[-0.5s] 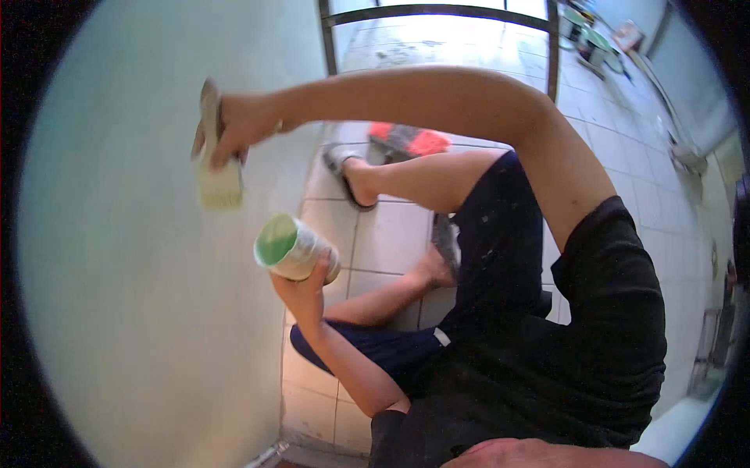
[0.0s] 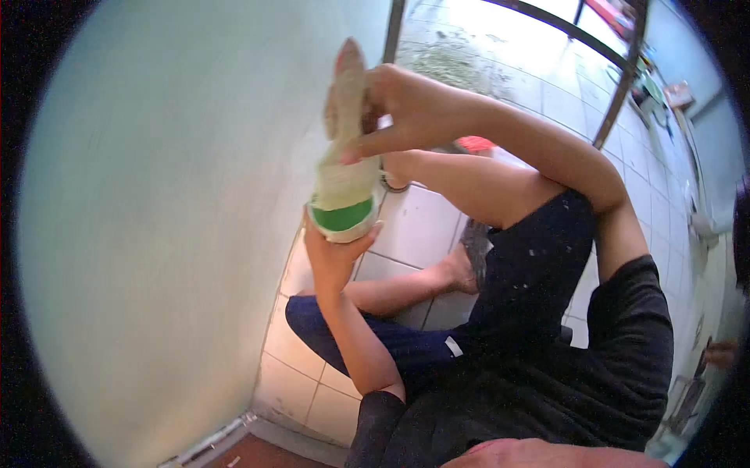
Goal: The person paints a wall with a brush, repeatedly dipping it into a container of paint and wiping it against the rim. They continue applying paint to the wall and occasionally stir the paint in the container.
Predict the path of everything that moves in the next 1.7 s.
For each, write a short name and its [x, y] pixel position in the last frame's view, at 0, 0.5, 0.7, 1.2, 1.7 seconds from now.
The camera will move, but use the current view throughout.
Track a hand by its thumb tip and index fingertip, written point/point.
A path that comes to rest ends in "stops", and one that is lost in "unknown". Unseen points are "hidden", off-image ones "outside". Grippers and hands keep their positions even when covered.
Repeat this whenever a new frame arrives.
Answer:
paint-covered brush with red handle tip: [348, 131] [335, 204] [332, 203] [344, 185] [354, 180]
white cup of green paint: [345, 208] [362, 225] [361, 225] [354, 224] [350, 223]
left hand: [376, 227]/[336, 199] [385, 233]/[340, 204] [388, 237]/[344, 206] [384, 237]/[341, 207] [377, 237]/[336, 209]
right hand: [348, 165]/[342, 142] [354, 222]/[341, 198] [344, 220]/[332, 195] [351, 207]/[354, 182] [366, 186]/[355, 157]

